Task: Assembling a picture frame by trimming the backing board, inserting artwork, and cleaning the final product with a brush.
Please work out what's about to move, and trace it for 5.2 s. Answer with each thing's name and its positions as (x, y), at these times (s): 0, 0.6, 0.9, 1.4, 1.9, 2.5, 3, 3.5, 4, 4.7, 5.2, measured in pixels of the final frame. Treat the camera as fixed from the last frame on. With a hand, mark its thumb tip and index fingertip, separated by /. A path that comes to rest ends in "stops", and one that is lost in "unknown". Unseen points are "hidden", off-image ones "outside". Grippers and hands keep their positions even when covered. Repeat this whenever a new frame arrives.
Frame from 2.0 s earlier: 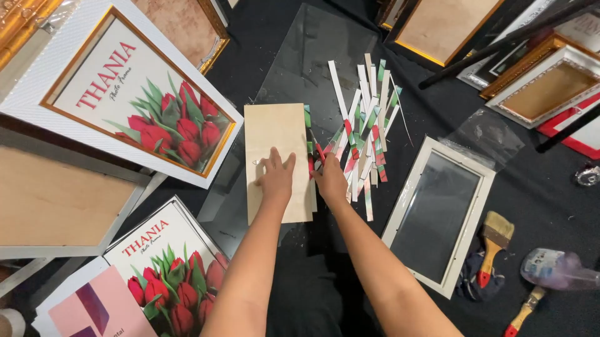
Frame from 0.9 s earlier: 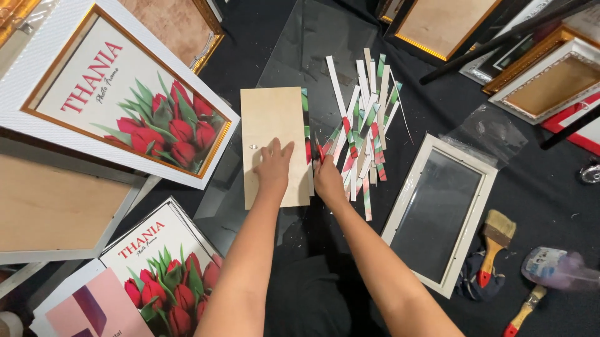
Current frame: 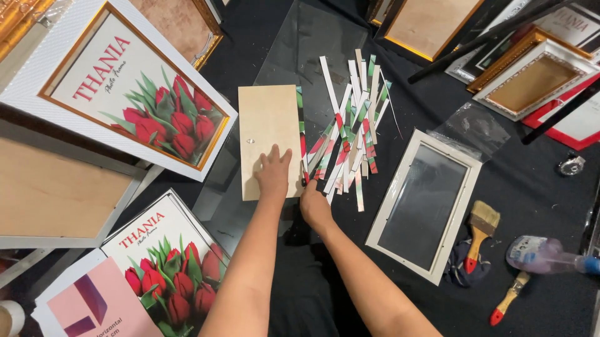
red utility knife: (306, 174) (307, 204) (308, 182) (295, 140) (303, 198) (296, 140) (304, 181) (304, 149) (298, 146) (312, 196) (321, 144)
narrow printed paper strip: (302, 133) (302, 133) (302, 133) (302, 133) (302, 133) (302, 133) (302, 133) (302, 133) (302, 133) (302, 133) (325, 132)
left hand: (279, 180)/(289, 152) (290, 167)/(287, 150) stops
right hand: (307, 194)/(307, 195) (311, 222)/(314, 218) (309, 203)/(315, 205) (300, 166)/(306, 169) (310, 222)/(314, 225) (303, 163)/(307, 168) (307, 208)/(311, 209) (305, 171)/(310, 176) (302, 168)/(306, 173) (315, 221)/(322, 222) (317, 163)/(327, 159)

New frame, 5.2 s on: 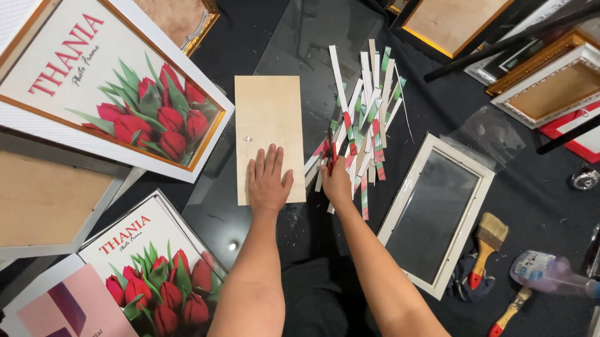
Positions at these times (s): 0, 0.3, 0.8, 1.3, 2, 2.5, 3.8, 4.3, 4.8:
light wooden backing board: (270, 139) (270, 139) (270, 139) (272, 139) (306, 133) (320, 150) (325, 173) (323, 168) (323, 168)
red utility knife: (333, 155) (314, 155) (344, 215) (363, 188) (363, 188) hidden hidden hidden hidden
tulip print sheet with brown back: hidden hidden hidden hidden hidden (357, 128) (513, 232) (460, 303) (463, 297)
left hand: (291, 170)/(281, 148) (291, 170)/(281, 148) (292, 170)/(282, 148) (256, 176)/(227, 164) (257, 174)/(246, 169) (300, 186)/(280, 185) (317, 219)/(327, 228) (318, 248)/(317, 238) (356, 242)/(353, 235)
right hand: (321, 166)/(332, 161) (310, 170)/(313, 170) (335, 219)/(338, 208) (308, 182)/(313, 172) (329, 180)/(330, 175) (347, 179)/(355, 182) (563, 299)/(567, 296) (522, 330)/(519, 316) (516, 330)/(506, 306)

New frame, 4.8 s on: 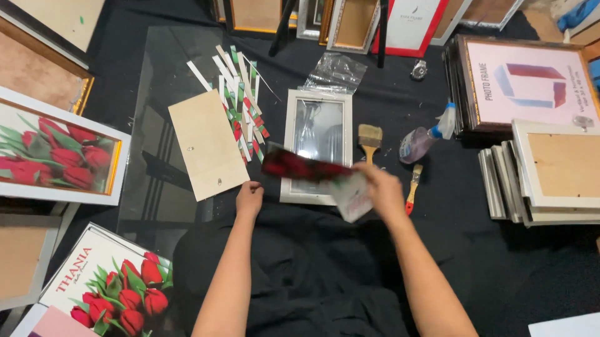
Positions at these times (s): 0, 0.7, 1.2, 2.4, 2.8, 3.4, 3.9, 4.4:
tulip print sheet with brown back: (326, 178) (377, 113) (296, 141) (326, 171) (321, 158) (319, 154) (318, 148) (318, 147)
left hand: (261, 188)/(258, 185) (258, 191)/(254, 189) (234, 168)/(233, 171) (273, 188)/(284, 175) (288, 187)/(288, 179) (292, 185)/(287, 175) (296, 192)/(291, 178) (297, 201)/(292, 183)
right hand: (372, 182)/(352, 167) (422, 131)/(417, 113) (333, 148)/(324, 133) (347, 191)/(352, 185) (343, 173)/(347, 166) (344, 169)/(346, 163) (331, 163)/(338, 149) (306, 165)/(320, 150)

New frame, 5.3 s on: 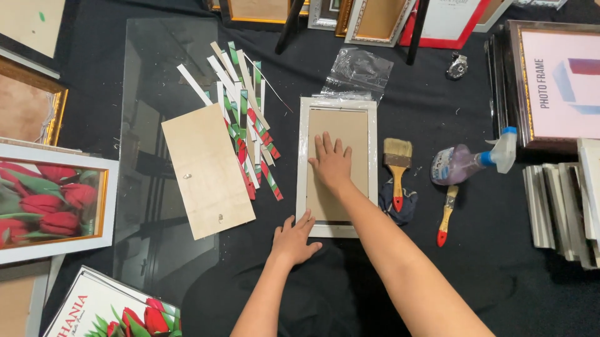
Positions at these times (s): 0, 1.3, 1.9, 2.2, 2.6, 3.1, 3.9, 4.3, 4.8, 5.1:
clear plastic wrap: (356, 75) (356, 75) (356, 75) (356, 75) (358, 70) (361, 60) (351, 183) (354, 192) (355, 201) (360, 206)
left hand: (320, 246)/(311, 220) (318, 246)/(311, 223) (319, 237)/(311, 220) (307, 229)/(285, 201) (315, 235)/(288, 200) (314, 235)/(288, 200) (310, 232)/(306, 206) (322, 243)/(327, 218) (320, 231)/(325, 224) (295, 210)/(293, 204)
right hand: (310, 158)/(317, 139) (353, 212)/(351, 196) (349, 210)/(350, 196) (376, 120)/(372, 117) (365, 76)/(370, 71) (384, 77)/(399, 51) (352, 236)/(355, 217) (346, 244)/(346, 224) (350, 243)/(346, 226) (359, 238)/(354, 230)

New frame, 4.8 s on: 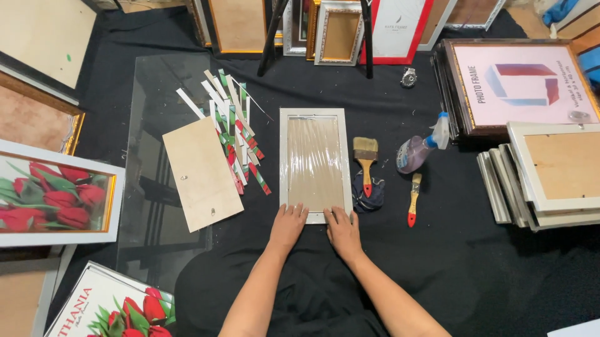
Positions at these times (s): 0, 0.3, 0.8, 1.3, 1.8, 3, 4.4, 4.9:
light wooden backing board: (202, 174) (202, 174) (203, 172) (193, 136) (317, 203) (358, 163) (301, 157) (305, 161)
spray bottle with blue nozzle: (416, 153) (416, 153) (416, 153) (416, 153) (416, 153) (416, 153) (416, 153) (382, 129)
left hand: (303, 216)/(307, 210) (279, 197)/(277, 191) (230, 198)/(242, 212) (209, 188)/(204, 183) (251, 191)/(258, 189) (280, 212)/(267, 195) (292, 180)/(274, 175) (288, 184)/(280, 178)
right hand: (331, 226)/(325, 210) (337, 220)/(332, 212) (337, 217)/(334, 214) (337, 215)/(334, 214) (357, 202)/(351, 199) (365, 193)/(366, 184) (344, 139)/(345, 138) (361, 126)/(370, 118)

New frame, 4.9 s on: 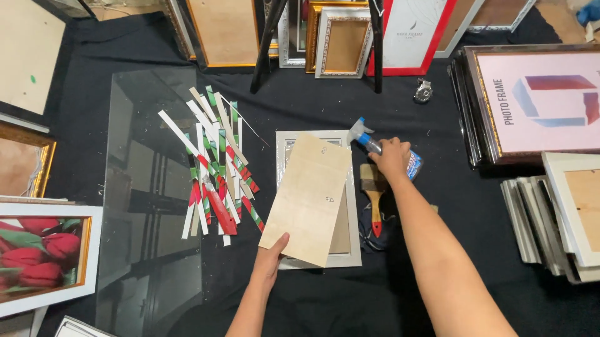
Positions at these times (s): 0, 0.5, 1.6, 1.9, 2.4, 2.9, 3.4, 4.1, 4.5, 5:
light wooden backing board: (307, 198) (306, 204) (324, 154) (323, 159) (322, 163) (319, 167) (317, 171) (317, 180) (318, 186) (318, 190)
clear plastic wrap: hidden hidden (317, 232) (319, 234) (319, 239) (320, 239) (321, 238) (328, 244) hidden hidden
spray bottle with blue nozzle: (394, 156) (433, 179) (428, 173) stops
left hand: (287, 235)/(278, 222) (285, 241)/(279, 226) (312, 261)/(316, 242) (309, 265)/(320, 243) (309, 258)/(318, 245) (310, 256)/(319, 243) (309, 254)/(314, 240) (313, 252)/(315, 243) (313, 253)/(315, 249) (314, 253)/(314, 254)
right hand: (370, 152)/(379, 142) (435, 184)/(440, 176) (345, 166)/(346, 160) (343, 170)/(344, 166) (342, 173)/(344, 172) (339, 180)/(347, 184) (335, 183)/(345, 185) (337, 193)/(349, 191) (338, 199)/(349, 195) (337, 204)/(348, 199)

